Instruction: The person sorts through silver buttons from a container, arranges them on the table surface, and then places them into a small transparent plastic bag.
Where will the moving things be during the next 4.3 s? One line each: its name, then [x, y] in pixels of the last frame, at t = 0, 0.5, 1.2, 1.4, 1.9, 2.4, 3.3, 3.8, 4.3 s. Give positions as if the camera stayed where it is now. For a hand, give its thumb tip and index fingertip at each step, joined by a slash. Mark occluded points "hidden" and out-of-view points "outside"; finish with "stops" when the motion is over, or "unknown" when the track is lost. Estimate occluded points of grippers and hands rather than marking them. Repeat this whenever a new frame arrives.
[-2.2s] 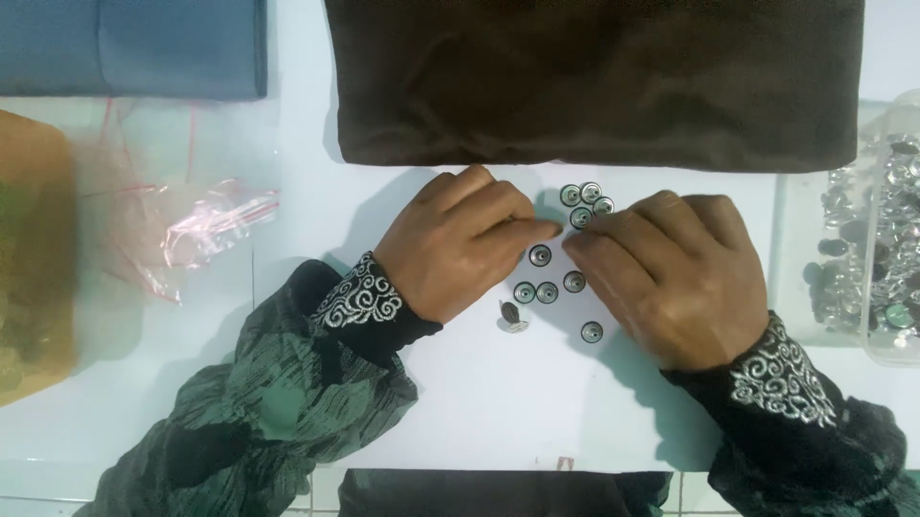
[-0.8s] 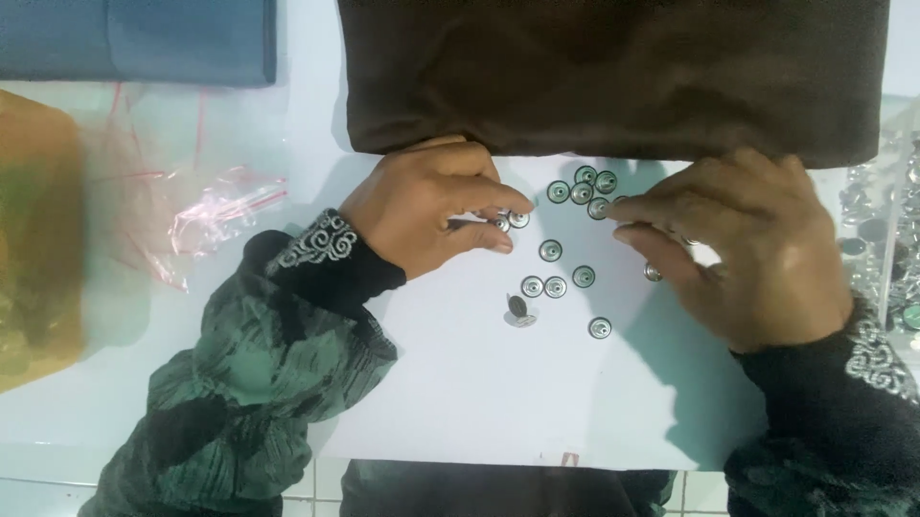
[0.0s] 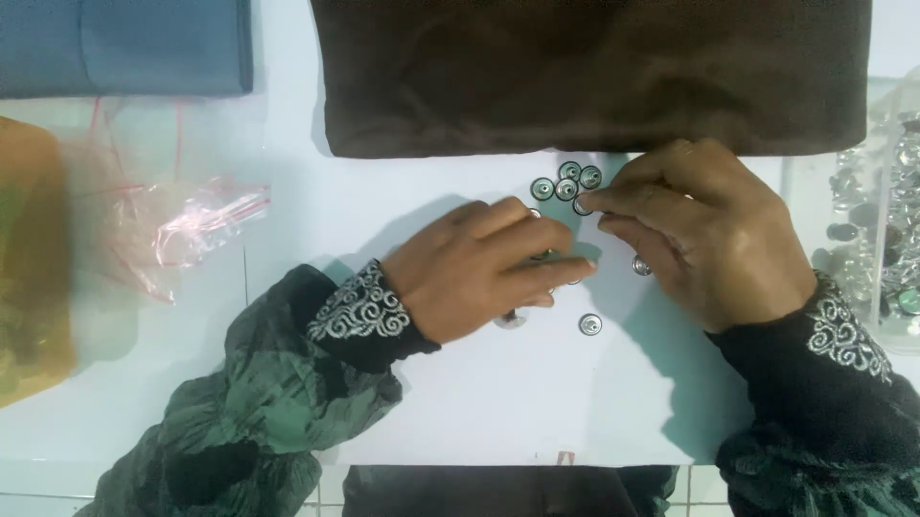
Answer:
silver button: [540, 253] hidden hidden hidden [498, 267] [498, 267] [488, 270] [493, 251] [494, 251]
silver button: [574, 276] hidden hidden hidden [516, 245] stops
silver button: [582, 205] [586, 209] [550, 218] stops
left hand: [548, 284]/[578, 262] [546, 286]/[541, 289] [536, 297]/[524, 292] [542, 278]/[539, 272] [503, 180]/[514, 188] [504, 191]/[510, 199] [495, 199]/[506, 201] stops
right hand: [607, 216]/[592, 190] [605, 214]/[589, 202] [575, 199]/[560, 187] [583, 177]/[574, 162] [583, 167]/[564, 159] [529, 269]/[518, 253] [488, 266]/[494, 251] [497, 250]/[503, 243] [497, 310]/[490, 286]

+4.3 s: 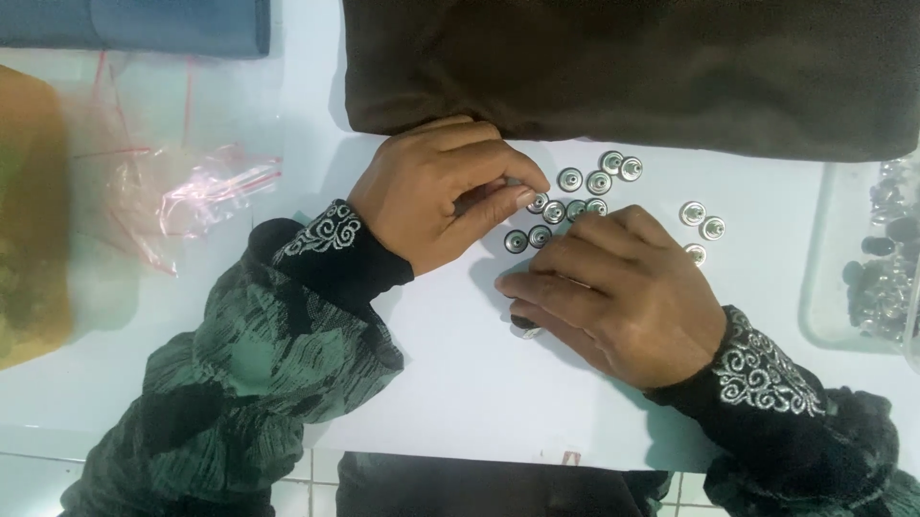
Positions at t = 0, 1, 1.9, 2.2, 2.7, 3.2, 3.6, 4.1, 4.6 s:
silver button: [608, 324] [608, 324] [595, 331] [554, 307] stops
silver button: [522, 320] [547, 307] [547, 307] [546, 310] [554, 334] [549, 332] [549, 332] [514, 293] [516, 290]
silver button: [528, 332] [528, 332] [528, 332] [540, 344] [600, 330] [642, 321] [676, 295] stops
right hand: [514, 305]/[510, 279] [563, 297]/[553, 274] [606, 331]/[609, 319] [557, 324]/[569, 305] [556, 360]/[568, 344] [661, 323]/[661, 316] [603, 298]/[604, 237] [516, 297]/[507, 274] [597, 207]/[586, 179]

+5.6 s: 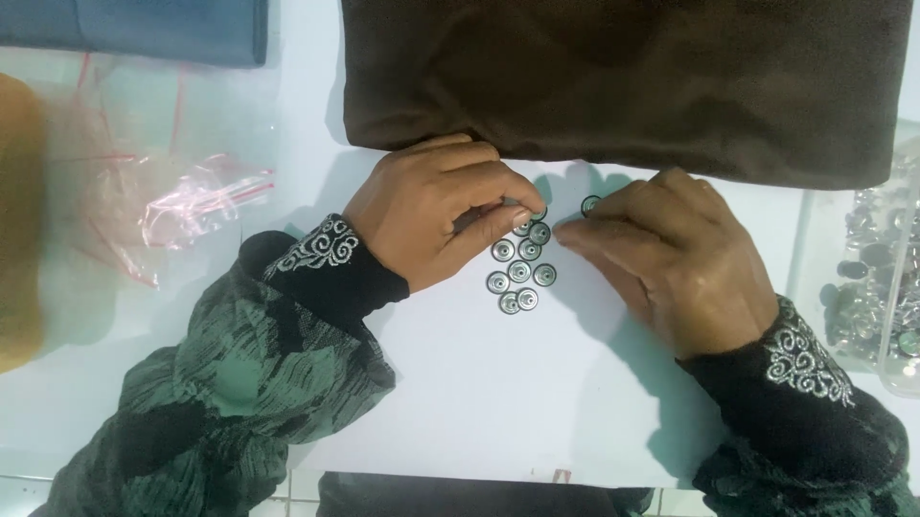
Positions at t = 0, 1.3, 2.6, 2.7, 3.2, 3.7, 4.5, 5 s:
left hand: [523, 207]/[531, 211] [507, 181]/[529, 162] [513, 185]/[535, 165] [510, 185]/[533, 165] [514, 187]/[538, 163] [576, 280]/[587, 268] [619, 276]/[635, 270] [598, 338]/[610, 312]
right hand: [576, 241]/[563, 225] [514, 248]/[520, 239] [517, 363]/[489, 324] [528, 380]/[499, 339] [654, 450]/[627, 404] [763, 431]/[731, 394] [705, 267]/[690, 246] [697, 253]/[696, 221]

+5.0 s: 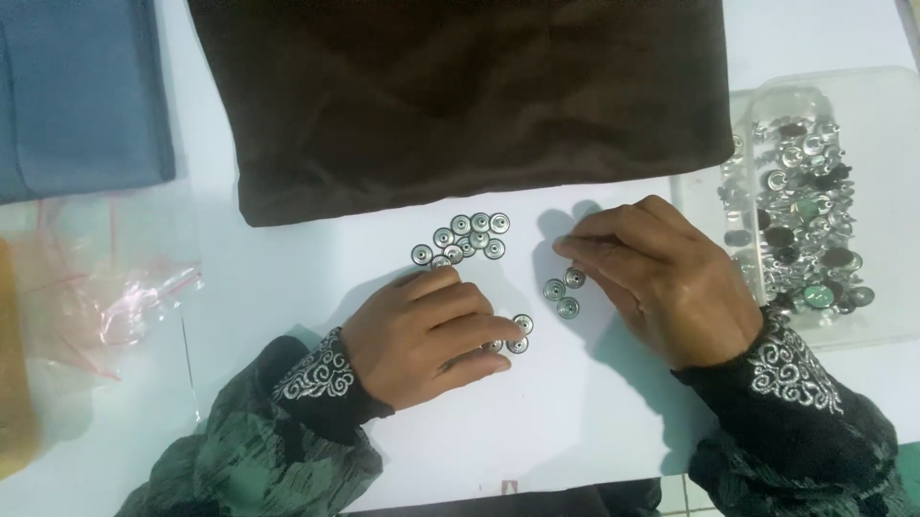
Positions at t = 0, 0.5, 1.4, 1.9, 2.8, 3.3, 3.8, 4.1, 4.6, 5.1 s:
left hand: [509, 359]/[511, 333] [506, 359]/[497, 330] [499, 367]/[488, 326] [499, 376]/[474, 328] [622, 347]/[608, 332] [788, 127]/[780, 143] [732, 119]/[747, 144] [728, 120]/[753, 132] [697, 240]/[698, 235] [531, 344]/[530, 334]
right hand: [577, 264]/[561, 238] [565, 299]/[558, 271] [522, 340]/[513, 324] [508, 365]/[498, 324] [785, 250]/[798, 232] [827, 190]/[837, 194] [831, 179]/[832, 205] [865, 173]/[846, 187] [851, 189]/[847, 194] [568, 297]/[584, 290]

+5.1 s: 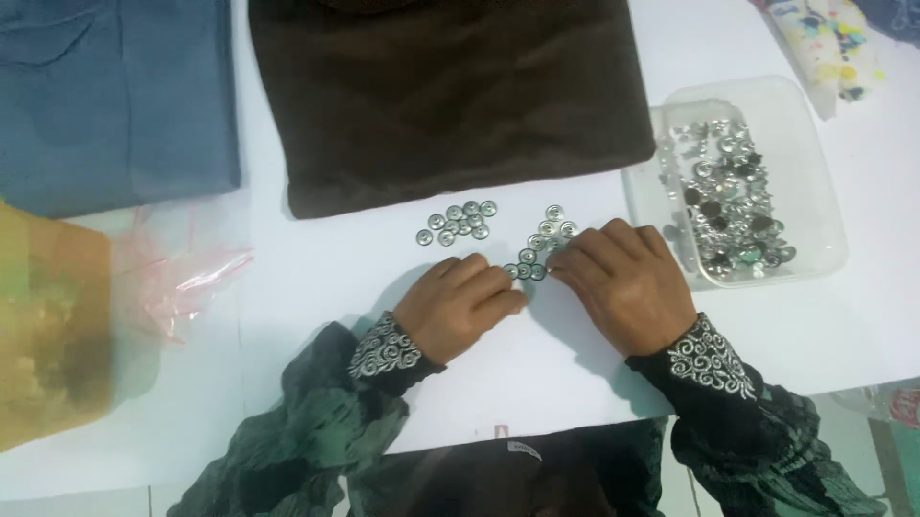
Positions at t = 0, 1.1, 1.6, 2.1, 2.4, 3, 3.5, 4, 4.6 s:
yellow plastic container: [49, 323] [49, 323] [49, 323] [49, 323] [49, 323] [49, 323] [49, 323] outside outside
small clear zip bag: hidden hidden hidden hidden hidden hidden [166, 275] [143, 248] [133, 305]
left hand: [523, 305]/[522, 296] [499, 274]/[512, 263] [504, 272]/[510, 263] [380, 340]/[354, 299] [250, 291]/[174, 236] [233, 322]/[177, 278] [70, 358]/[42, 392] outside [46, 340]/outside
right hand: [550, 265]/[563, 261] [495, 323]/[499, 275] [512, 306]/[506, 283] [466, 307]/[450, 288] [235, 285]/[200, 232] [207, 267]/[206, 256] [161, 260]/[169, 263] [157, 220]/[176, 231] [162, 271]/[174, 275]

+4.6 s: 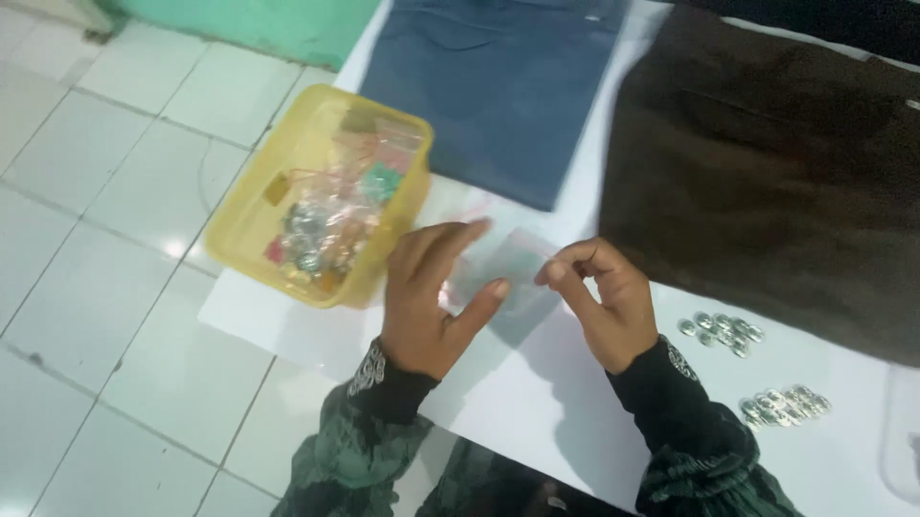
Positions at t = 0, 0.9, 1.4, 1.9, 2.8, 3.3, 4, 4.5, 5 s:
small clear zip bag: [509, 273] [769, 307] [749, 313] [732, 316] [718, 289] [705, 287] [710, 299] [705, 305] [714, 301]
left hand: [504, 281]/[485, 227] [753, 291]/[745, 289] [746, 303]/[738, 306] [732, 306]/[758, 290] [759, 303]/[746, 289] [755, 307]/[733, 290] [749, 315]/[735, 303] [724, 323]/[722, 304] [754, 324]/[733, 308]
right hand: [553, 263]/[549, 267] [789, 310]/[812, 293] [759, 328]/[767, 314] [732, 343]/[737, 328] [761, 327]/[771, 300] [699, 356]/[680, 328] [729, 328]/[726, 324] [769, 301]/[766, 295] [723, 348]/[711, 333]

